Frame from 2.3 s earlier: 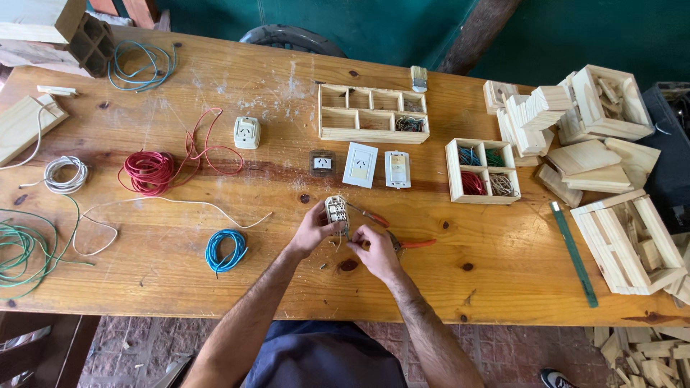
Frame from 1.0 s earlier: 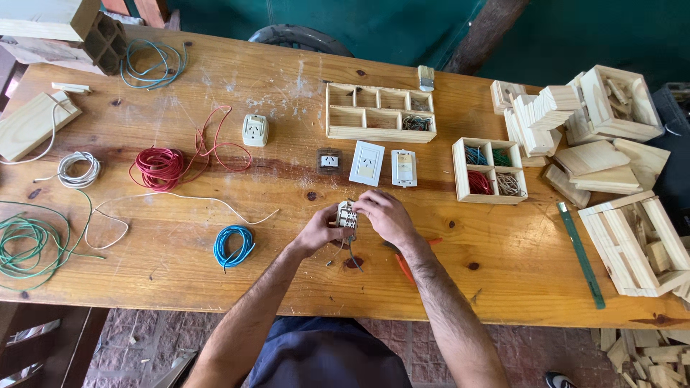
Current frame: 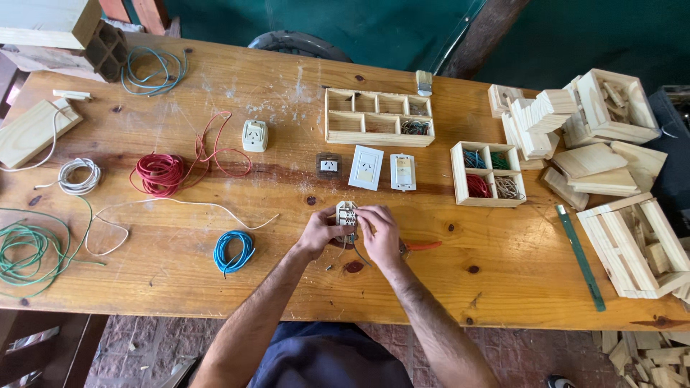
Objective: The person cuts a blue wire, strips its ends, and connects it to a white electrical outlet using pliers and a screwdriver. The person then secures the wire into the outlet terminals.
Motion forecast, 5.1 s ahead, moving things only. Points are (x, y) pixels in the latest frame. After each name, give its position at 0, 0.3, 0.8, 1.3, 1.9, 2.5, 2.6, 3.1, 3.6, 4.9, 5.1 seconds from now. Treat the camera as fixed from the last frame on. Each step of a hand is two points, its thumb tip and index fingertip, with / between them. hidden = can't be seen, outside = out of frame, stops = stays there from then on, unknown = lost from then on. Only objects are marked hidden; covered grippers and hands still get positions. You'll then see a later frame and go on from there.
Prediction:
white outlet module with short wires: (346, 216) (347, 211) (344, 207) (338, 205) (331, 212) (330, 218) stops
orange-handled screwdriver: (377, 217) (377, 217) (377, 217) (371, 214) (375, 231) (375, 233) (374, 234) (366, 237) stops
left hand: (355, 227)/(351, 208) (355, 223)/(351, 204) (354, 220)/(350, 201) (349, 217)/(343, 198) (332, 218)/(332, 198) (338, 225)/(336, 212) (338, 226)/(335, 213) (337, 228)/(332, 217) (340, 231)/(337, 222) stops
right hand: (359, 215)/(354, 213) (362, 232)/(355, 209) (348, 238)/(354, 201) (377, 226)/(378, 210) (380, 239)/(381, 231) (379, 239)/(379, 232) (378, 239)/(378, 233) (368, 240)/(370, 237) (365, 242)/(370, 234) (359, 238)/(370, 237) (359, 238)/(368, 238)

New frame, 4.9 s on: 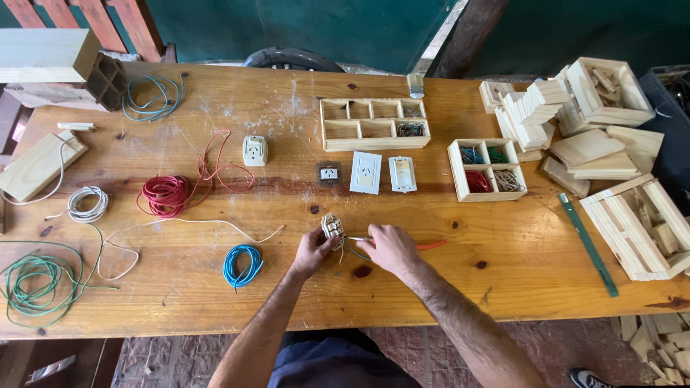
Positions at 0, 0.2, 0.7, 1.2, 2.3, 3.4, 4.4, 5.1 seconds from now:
right hand: (362, 245)/(373, 243) (361, 245)/(371, 244) (365, 239)/(371, 233) (364, 238)/(364, 230) (359, 243)/(367, 236) (361, 242)/(368, 233) (366, 237)/(367, 228) (368, 234)/(362, 231)

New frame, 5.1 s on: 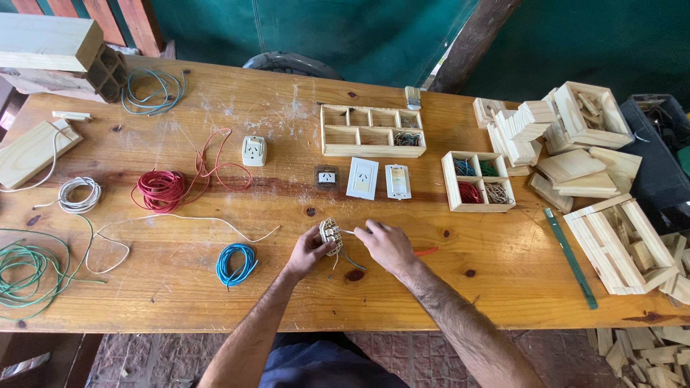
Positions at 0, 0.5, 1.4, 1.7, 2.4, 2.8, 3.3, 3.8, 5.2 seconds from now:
right hand: (364, 237)/(359, 234) (363, 233)/(358, 234) (353, 240)/(363, 240) (354, 239)/(362, 234) (356, 237)/(361, 235) (353, 241)/(361, 234) (352, 240)/(363, 240) (353, 235)/(367, 252) (420, 249)/(436, 236)

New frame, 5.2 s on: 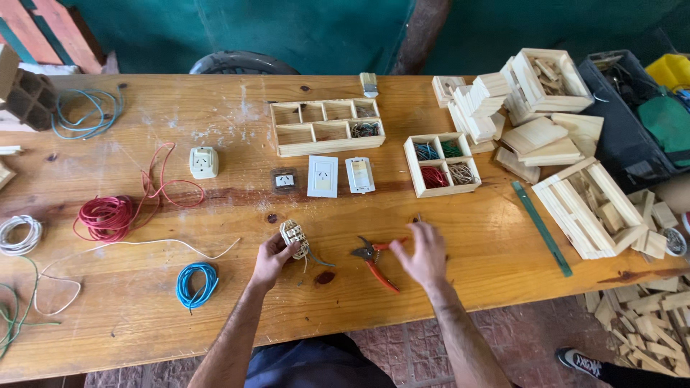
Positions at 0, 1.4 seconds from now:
right hand: (391, 241)/(406, 225) (325, 249)/(334, 231)

